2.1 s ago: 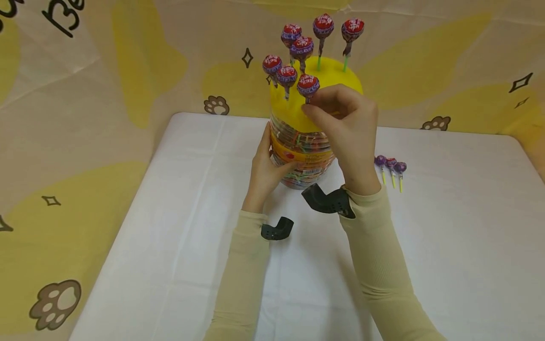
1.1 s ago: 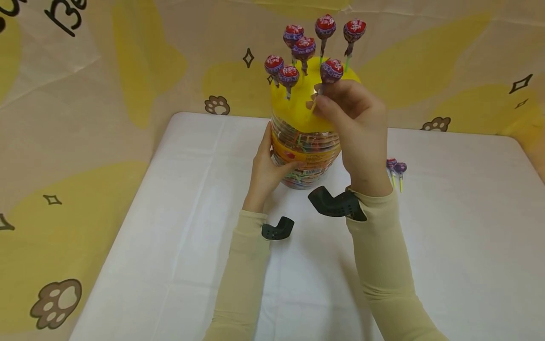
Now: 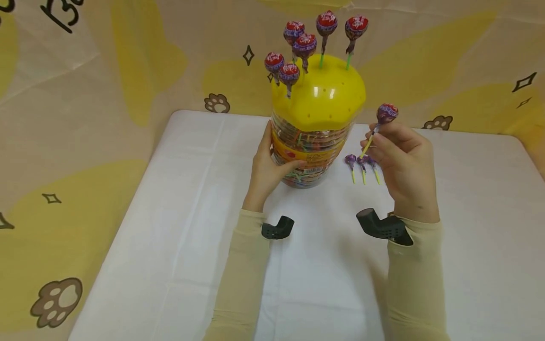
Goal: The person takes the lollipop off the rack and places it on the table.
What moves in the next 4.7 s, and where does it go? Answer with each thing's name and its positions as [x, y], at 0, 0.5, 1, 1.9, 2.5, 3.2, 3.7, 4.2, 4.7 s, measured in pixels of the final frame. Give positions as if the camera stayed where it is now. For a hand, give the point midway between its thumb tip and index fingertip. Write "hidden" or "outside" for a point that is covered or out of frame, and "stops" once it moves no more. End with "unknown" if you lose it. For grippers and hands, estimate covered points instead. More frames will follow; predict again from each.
purple and red lollipop: [380, 124] [413, 138] [425, 143] [420, 165] [413, 171] stops
right hand: [373, 133] [406, 144] [417, 148] [415, 168] [411, 175] [411, 176] [411, 177] [414, 174] [419, 161]

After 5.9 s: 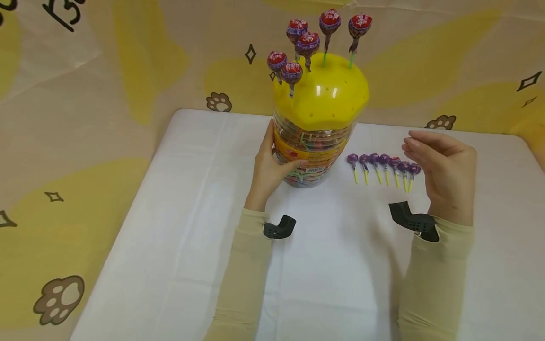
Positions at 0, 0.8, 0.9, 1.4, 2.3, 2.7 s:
right hand: [412, 135] [376, 101] [369, 98] [332, 83] [304, 64] [305, 58]

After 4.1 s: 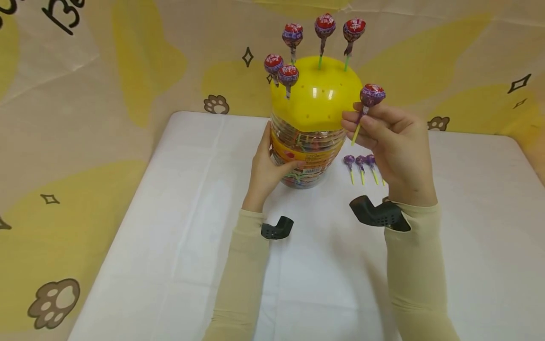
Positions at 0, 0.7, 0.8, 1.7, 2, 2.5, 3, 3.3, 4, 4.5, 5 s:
purple and red lollipop: [367, 106] [361, 167] [358, 172] [361, 193] stops
right hand: [355, 113] [356, 173] [354, 178] [358, 196] [359, 196] [362, 196] [364, 196] [363, 197] [366, 193] [366, 180] [365, 157]

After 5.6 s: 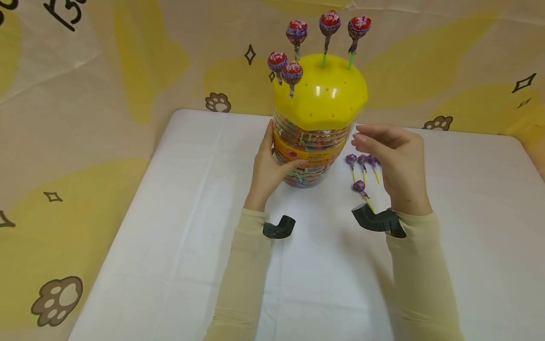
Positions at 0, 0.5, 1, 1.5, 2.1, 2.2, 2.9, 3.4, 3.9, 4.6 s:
purple and red lollipop: [292, 81] [292, 81] [292, 81] [291, 82] [290, 83] [291, 83] [312, 69] [340, 73] [363, 100] [392, 153]
right hand: [357, 132] [339, 112] [309, 95] [293, 91] [287, 90] [287, 88] [301, 74] [322, 79] [351, 104] [384, 158]

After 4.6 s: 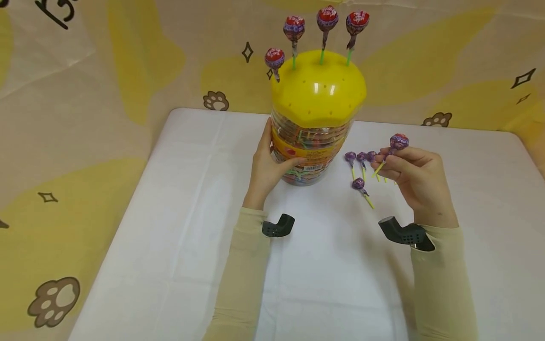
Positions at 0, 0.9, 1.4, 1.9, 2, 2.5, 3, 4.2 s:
purple and red lollipop: [392, 151] [378, 184] [372, 189] stops
right hand: [384, 156] [375, 187] [370, 194] [370, 194] [370, 192] [371, 189] [369, 188] [379, 181]

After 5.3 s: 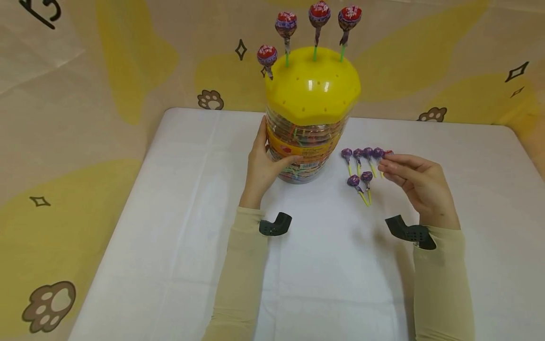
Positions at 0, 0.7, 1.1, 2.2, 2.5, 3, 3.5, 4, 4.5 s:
right hand: [386, 161] [375, 145] [362, 131] [311, 89] [298, 80] [273, 68] [268, 70] [265, 64] [268, 63]

